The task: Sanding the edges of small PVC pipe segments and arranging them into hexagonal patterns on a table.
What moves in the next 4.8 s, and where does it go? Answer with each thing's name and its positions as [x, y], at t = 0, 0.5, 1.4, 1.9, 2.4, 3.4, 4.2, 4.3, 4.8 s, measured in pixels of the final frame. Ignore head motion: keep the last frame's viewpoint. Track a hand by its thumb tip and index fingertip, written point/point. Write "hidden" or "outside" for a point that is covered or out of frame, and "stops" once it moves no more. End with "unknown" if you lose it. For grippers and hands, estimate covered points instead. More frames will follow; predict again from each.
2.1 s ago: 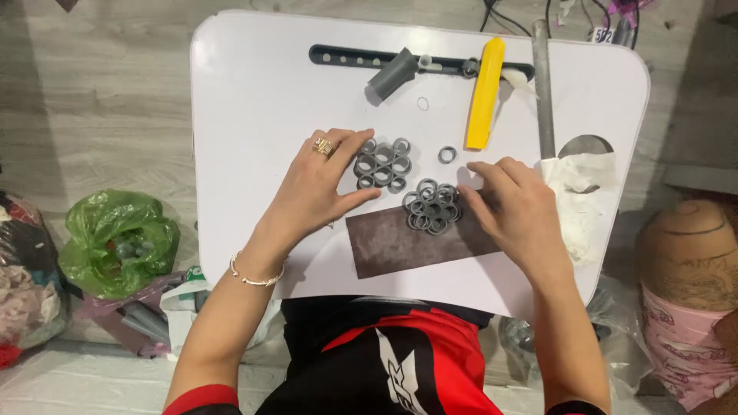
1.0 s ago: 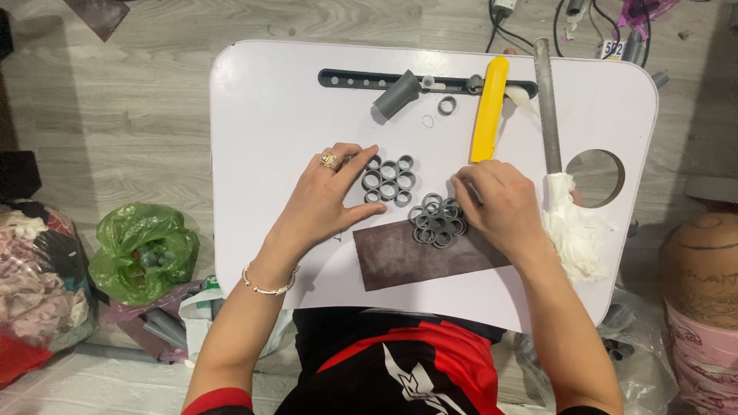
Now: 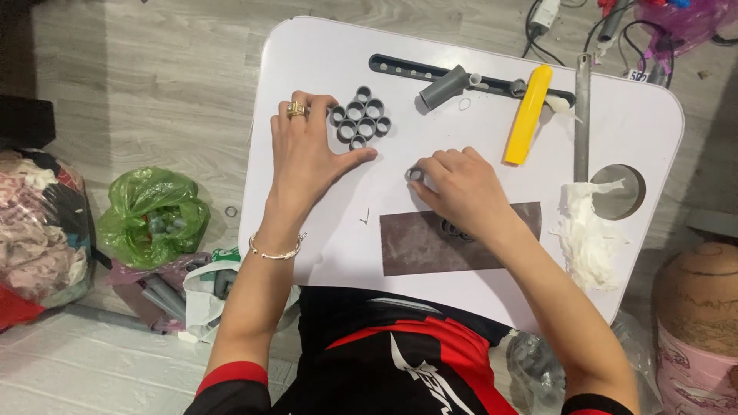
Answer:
diamond-shaped cluster of grey PVC rings: [360, 119] [363, 131] [359, 132] [359, 132] [359, 132] [401, 154] [392, 157] [391, 157] [390, 163]
single small grey PVC ring: [414, 175] [410, 176] [408, 207] [410, 204] [382, 161] [407, 200] stops
left hand: [379, 157]/[336, 109] [369, 123]/[326, 100] [318, 108]/[323, 106] [315, 115]/[322, 110] [316, 117]/[326, 111] [377, 161]/[392, 139] [373, 164]/[379, 152] [375, 165]/[381, 154] [364, 163]/[374, 158]
right hand: [418, 180]/[421, 165] [415, 180]/[417, 168] [410, 210]/[420, 199] [413, 210]/[418, 196] [414, 210]/[423, 208] [412, 166]/[403, 141] [403, 169]/[404, 148] [403, 167]/[403, 148] [402, 173]/[401, 156]

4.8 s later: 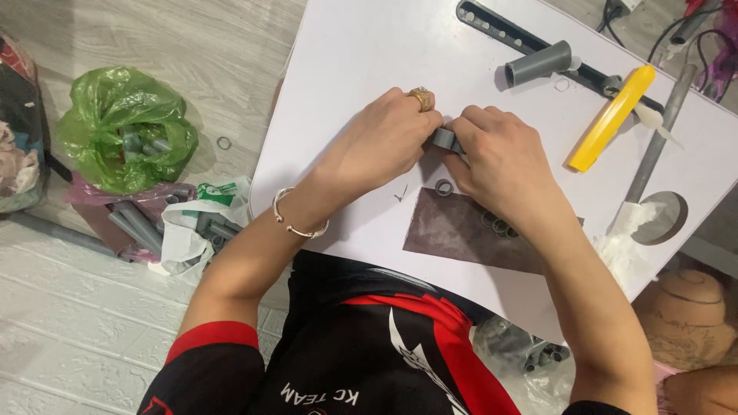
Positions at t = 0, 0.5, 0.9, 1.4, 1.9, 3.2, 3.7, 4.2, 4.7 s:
diamond-shaped cluster of grey PVC rings: [445, 139] [441, 137] [512, 183] [520, 202] [465, 105] [439, 58] [439, 56] [437, 49] [436, 50]
small hexagonal flower of grey PVC rings: [507, 215] [507, 215] [507, 215] [507, 215] [507, 215] [497, 183] [454, 140] [449, 136] [443, 142]
left hand: [413, 132]/[425, 128] [414, 132]/[425, 127] [462, 199]/[467, 176] [484, 230]/[481, 192] [446, 145]/[460, 73] [425, 99]/[421, 31] [422, 96]/[423, 35] [417, 84]/[417, 32] [420, 80]/[416, 37]
right hand: [453, 153]/[456, 133] [455, 151]/[457, 132] [504, 179]/[495, 154] [531, 176]/[498, 165] [525, 171]/[531, 140] [510, 209]/[528, 177] [463, 180]/[488, 134] [441, 156]/[480, 145] [445, 163]/[473, 142]

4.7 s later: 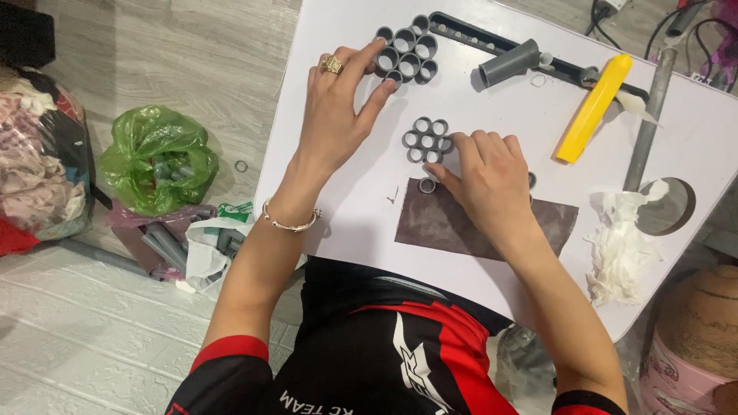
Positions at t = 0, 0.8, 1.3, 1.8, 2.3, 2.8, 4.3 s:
small hexagonal flower of grey PVC rings: [428, 141] [422, 147] [417, 142] [415, 141] [393, 128] [375, 129] [456, 131]
left hand: [394, 83]/[385, 44] [389, 83]/[384, 48] [388, 82]/[384, 48] [389, 85]/[385, 50] [386, 82]/[381, 49] [371, 97]/[364, 81] [443, 138]/[448, 118]
right hand: [431, 161]/[455, 137] [432, 165]/[453, 137] [427, 165]/[444, 124] [421, 161]/[447, 136] [440, 158]/[451, 163] [422, 168]/[435, 146] [442, 151]/[481, 134]

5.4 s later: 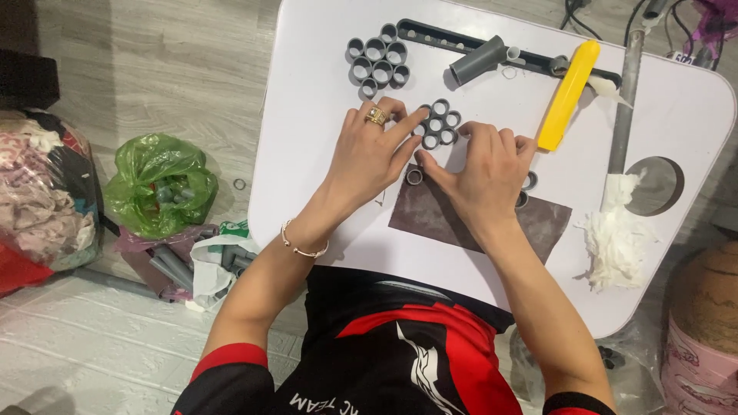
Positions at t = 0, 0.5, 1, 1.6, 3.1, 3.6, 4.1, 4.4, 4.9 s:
diamond-shaped cluster of grey PVC rings: [377, 61] [377, 61] [377, 61] [376, 58] [357, 75] [351, 72] stops
small hexagonal flower of grey PVC rings: [437, 123] [434, 129] [436, 127] [433, 127] [448, 112] [440, 123] [435, 91] stops
large hexagonal flower of grey PVC rings: [520, 187] [520, 187] [520, 187] [520, 187] [520, 187] [520, 187] [520, 187] [509, 173] [463, 168]
brown sandpaper sheet: [479, 214] [479, 214] [479, 214] [479, 214] [479, 214] [479, 214] [479, 214] [479, 214] [454, 207]
left hand: [420, 136]/[424, 117] [417, 138]/[416, 134] [344, 88]/[350, 76] [363, 96]/[370, 52] [357, 93]/[352, 69] [356, 93]/[351, 69] [356, 91]/[349, 59] [359, 94]/[351, 62] [367, 102]/[352, 57]
right hand: [418, 147]/[462, 128] [429, 147]/[459, 125] [433, 151]/[461, 122] [435, 150]/[461, 124] [433, 131]/[470, 116] [438, 148]/[468, 118] [446, 143]/[460, 140] [479, 173]/[509, 130] [470, 203]/[485, 166]

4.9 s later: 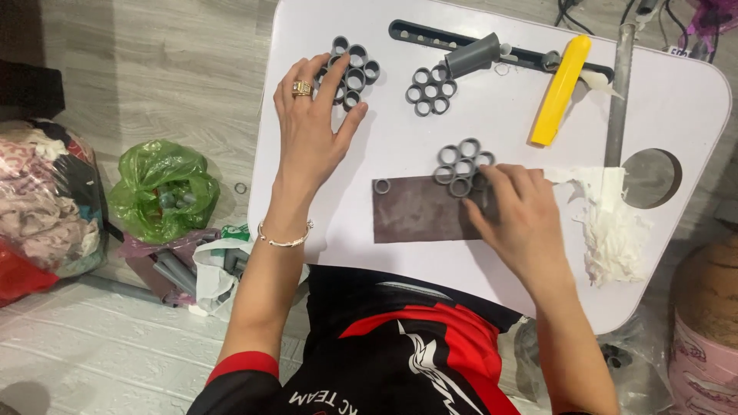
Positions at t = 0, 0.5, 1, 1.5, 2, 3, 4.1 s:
large hexagonal flower of grey PVC rings: [464, 167] [458, 210] [461, 181] [458, 182] [456, 183] [451, 176] [447, 175]
brown sandpaper sheet: [455, 206] [460, 247] [446, 247] stops
right hand: [471, 202]/[485, 164] [454, 235]/[491, 187] [454, 212]/[501, 187] [460, 207]/[491, 174] [459, 213]/[486, 179] [455, 208]/[484, 156] [458, 197]/[479, 164]

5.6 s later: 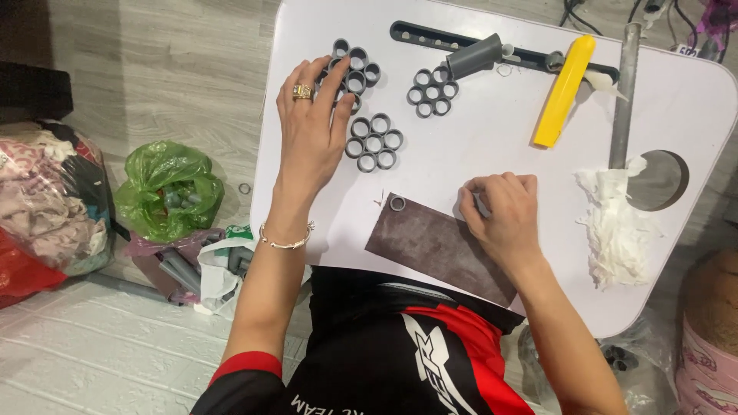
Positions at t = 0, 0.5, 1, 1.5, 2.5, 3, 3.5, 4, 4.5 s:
large hexagonal flower of grey PVC rings: [374, 143] [417, 161] [495, 197] [493, 203] [486, 180] [488, 181] [487, 185] [300, 185] [289, 181]
single small grey PVC ring: [397, 204] [397, 204] [397, 204] [396, 200] [387, 219] [396, 226] [405, 234] stops
left hand: [352, 95]/[349, 61] [416, 178]/[422, 139] [480, 211]/[497, 186] [450, 246]/[458, 218] [441, 260]/[450, 230] [441, 263]/[450, 242] [400, 223]/[405, 204] [318, 171]/[300, 140] [274, 210]/[252, 167]
right hand: [465, 190]/[469, 192] [451, 200]/[473, 165] [496, 219]/[526, 188] [498, 225]/[531, 194] [482, 211]/[532, 177] [484, 206]/[527, 177] [492, 206]/[525, 181] [512, 200]/[518, 201] [518, 205]/[522, 207]

